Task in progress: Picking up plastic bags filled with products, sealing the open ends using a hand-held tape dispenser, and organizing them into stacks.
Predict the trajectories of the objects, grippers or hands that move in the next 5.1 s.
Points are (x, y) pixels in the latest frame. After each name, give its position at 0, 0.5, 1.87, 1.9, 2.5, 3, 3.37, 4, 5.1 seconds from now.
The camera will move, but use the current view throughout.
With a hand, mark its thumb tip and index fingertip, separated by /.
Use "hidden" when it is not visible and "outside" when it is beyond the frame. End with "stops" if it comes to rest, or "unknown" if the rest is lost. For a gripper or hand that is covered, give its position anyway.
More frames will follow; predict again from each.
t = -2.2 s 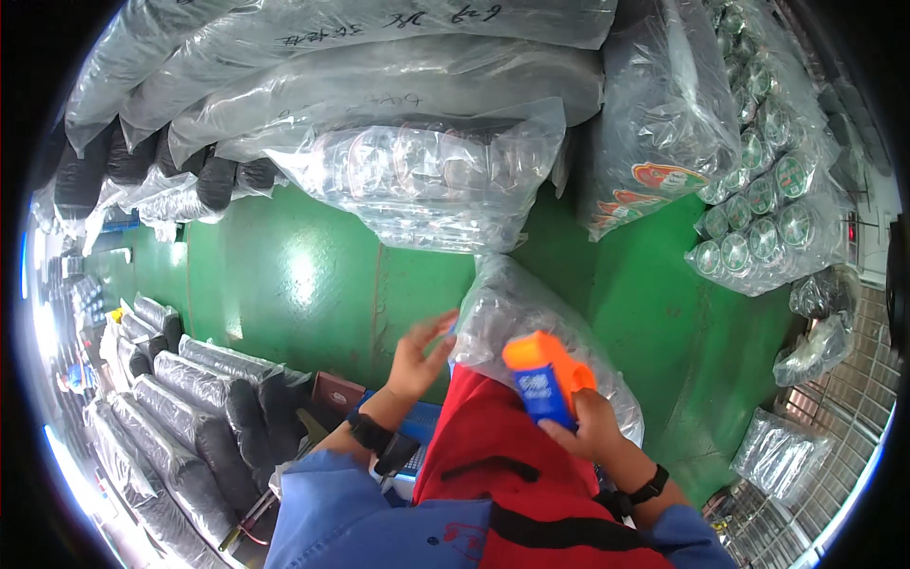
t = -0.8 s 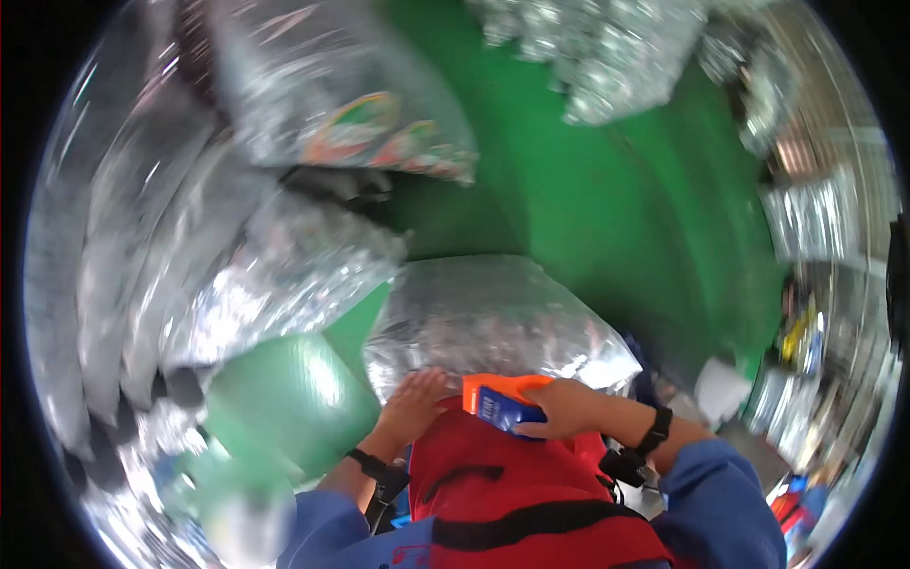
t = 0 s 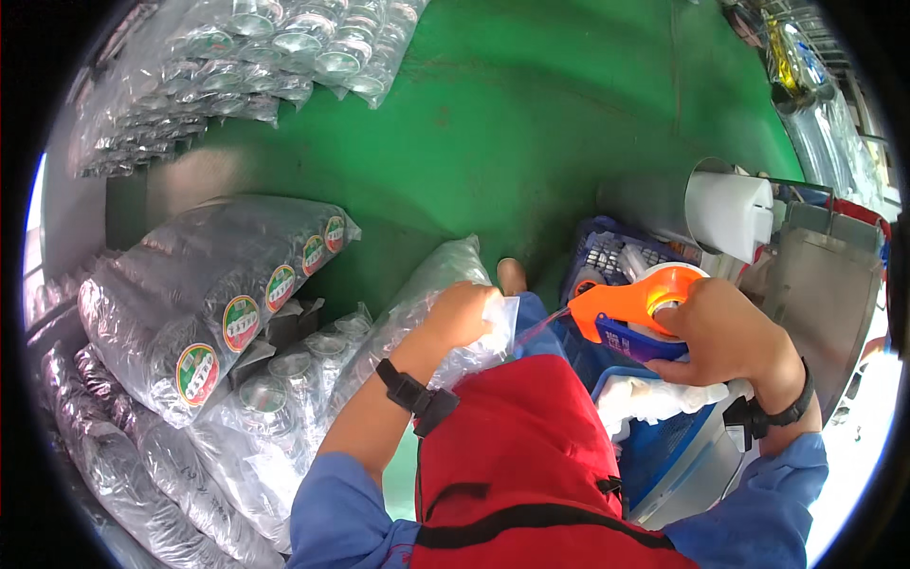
orange and blue tape dispenser: (640, 312) (620, 294) (520, 271) (509, 271) (389, 217) (314, 204) (239, 309) (259, 444) (257, 350)
clear bag of transparent containers: (434, 320) (427, 321) (379, 350) (380, 350) (351, 335) (318, 331) stops
left hand: (494, 323)/(502, 296) (457, 332)/(472, 322) (510, 307)/(481, 271) (509, 303)/(480, 266) (310, 415)/(309, 408) (320, 415)/(294, 418) (308, 444)/(289, 441) (318, 459)/(321, 455) (319, 461)/(316, 468)
right hand: (662, 369)/(678, 335) (651, 356)/(661, 317) (531, 296)/(558, 279) (524, 294)/(552, 277) (433, 215)/(446, 214) (353, 187)/(370, 182) (319, 300)/(319, 267) (295, 434)/(308, 398) (327, 327)/(323, 296)

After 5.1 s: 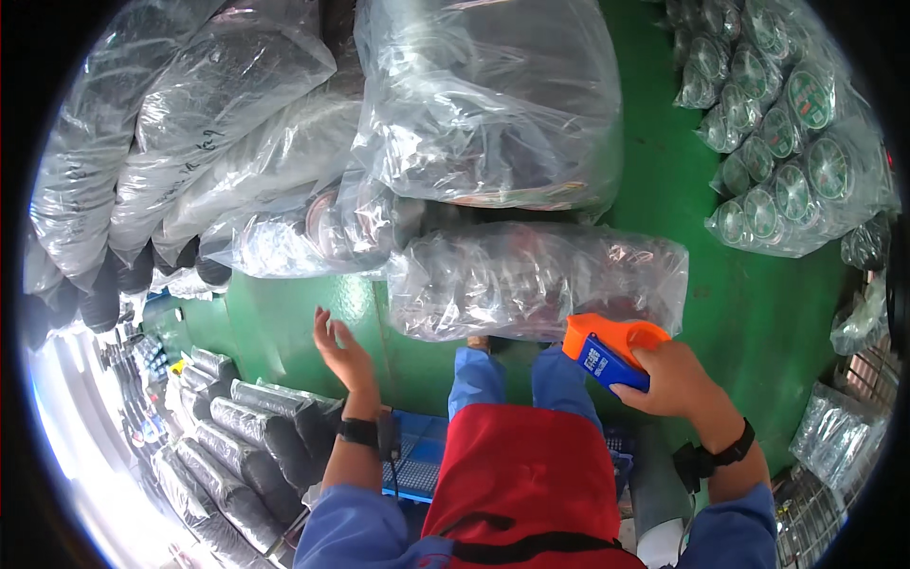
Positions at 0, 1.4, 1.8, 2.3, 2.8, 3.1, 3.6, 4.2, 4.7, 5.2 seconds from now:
orange and blue tape dispenser: (614, 351) (679, 324) (676, 371) (677, 262) outside outside outside stops
left hand: (349, 321)/(329, 311) (509, 334)/(515, 291) (510, 330)/(522, 286) (200, 223)/(237, 188) (151, 254)/(171, 224) (129, 245)/(145, 215) (74, 227)/(93, 199) (64, 276)/(83, 244) unknown
right hand: (619, 392)/(641, 366) (666, 326)/(682, 324) (667, 381)/(680, 389) (628, 353)/(685, 307) (510, 41)/outside (522, 32)/outside (276, 554)/(296, 541) (258, 519)/(273, 521) (238, 500)/(257, 504) (306, 455)/(325, 444)

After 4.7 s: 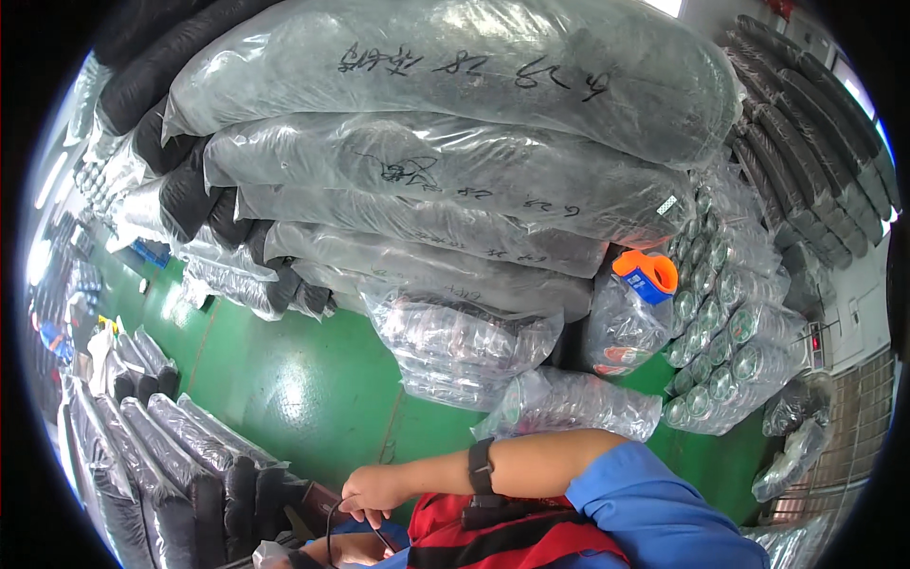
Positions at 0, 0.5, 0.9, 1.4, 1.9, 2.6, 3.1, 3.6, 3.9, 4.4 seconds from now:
right hand: (342, 508)/(365, 518) (510, 453)/(512, 452) outside outside outside outside outside outside outside outside

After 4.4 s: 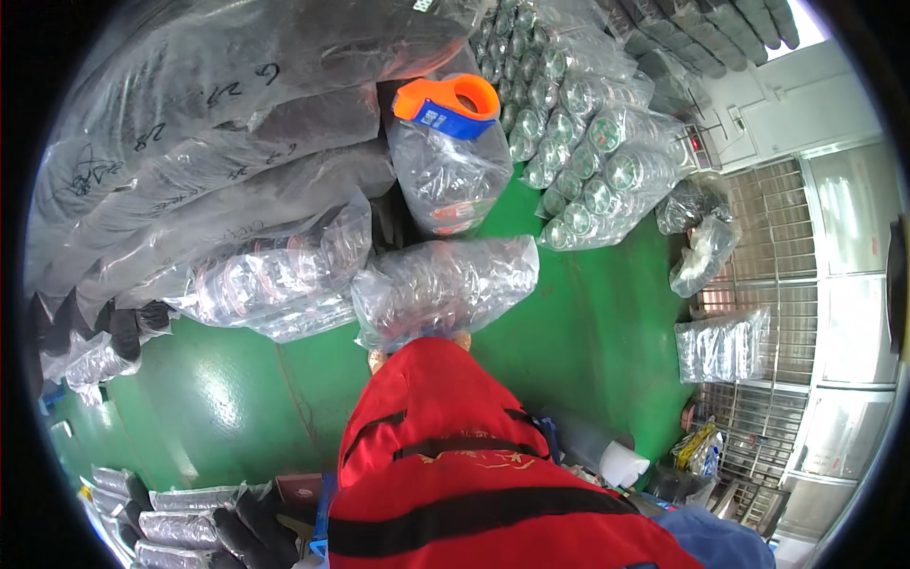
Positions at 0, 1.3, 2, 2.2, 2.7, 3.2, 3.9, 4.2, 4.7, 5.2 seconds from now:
clear bag of transparent containers: (444, 289) (444, 289) (443, 282) (444, 279) (443, 282) (465, 336) (609, 200) (596, 102) outside outside
right hand: (577, 523)/(572, 525) (577, 192)/(567, 191) (515, 250)/(525, 235) (547, 182)/(547, 170) (522, 239)/(533, 237) (547, 306)/(535, 307) (658, 152)/(646, 161) (631, 45)/(622, 61) outside outside

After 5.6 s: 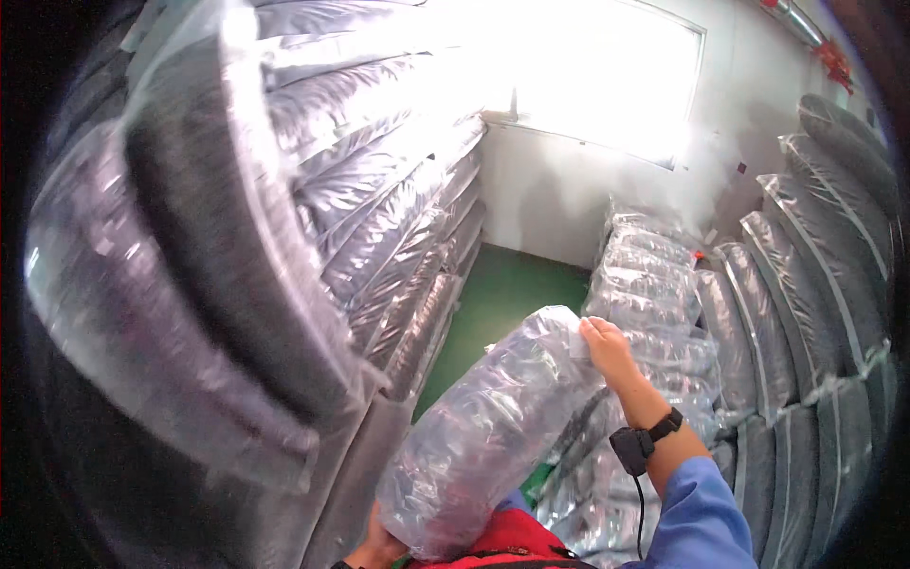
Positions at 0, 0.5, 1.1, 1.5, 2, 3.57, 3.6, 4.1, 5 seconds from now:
clear bag of transparent containers: (488, 431) (524, 223) (524, 275) (524, 275) (524, 275) (524, 275) (524, 275) (524, 275) hidden
left hand: (388, 489)/(420, 482) (480, 294)/(484, 295) (490, 259)/(489, 268) (485, 234)/(485, 244) (469, 219)/(470, 227) (517, 188)/(518, 196) (523, 184)/(524, 192) (596, 231)/(594, 239) (577, 411)/(568, 419)
right hand: (585, 321)/(580, 335) (585, 170)/(581, 164) (597, 280)/(596, 284) (590, 244)/(590, 247) (595, 256)/(597, 261) (584, 279)/(584, 285) (584, 279)/(584, 285) (562, 314)/(559, 318) (454, 477)/(451, 483)

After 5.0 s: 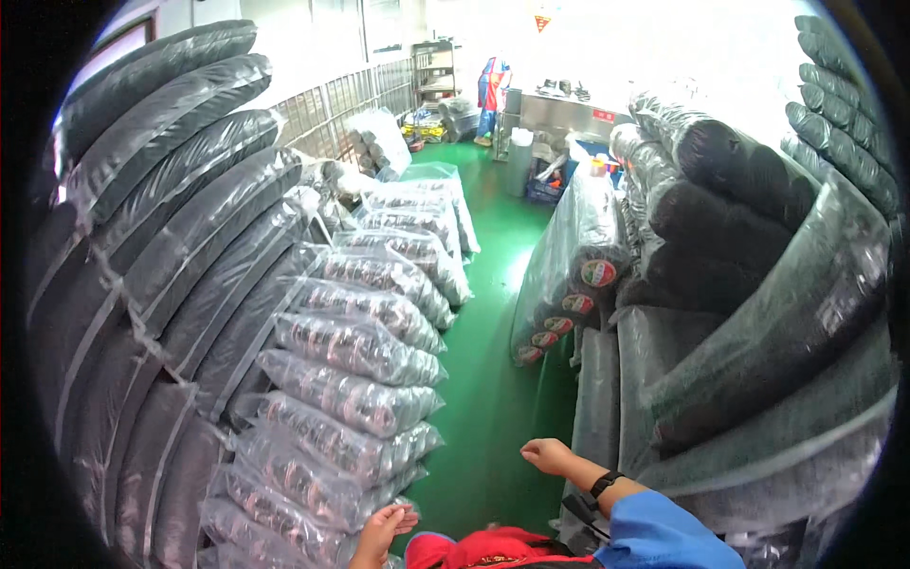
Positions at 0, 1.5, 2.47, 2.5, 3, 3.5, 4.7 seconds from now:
orange and blue tape dispenser: (599, 168) (619, 192) (403, 176) (403, 183) (409, 204) stops
clear bag of transparent containers: (434, 196) (434, 196) (414, 198) (412, 199) (417, 197) (425, 200) (487, 186)
left hand: (400, 512)/(409, 508) (453, 188)/(457, 193) (473, 189)/(461, 212) (471, 188)/(460, 212) (455, 187)/(454, 205) (470, 202)/(471, 209) (532, 183)/(531, 183)
right hand: (523, 457)/(523, 453) (624, 195)/(624, 188) (422, 178)/(417, 180) (420, 186)/(414, 190) (394, 179)/(384, 179) (380, 187)/(385, 190) (482, 177)/(476, 185)

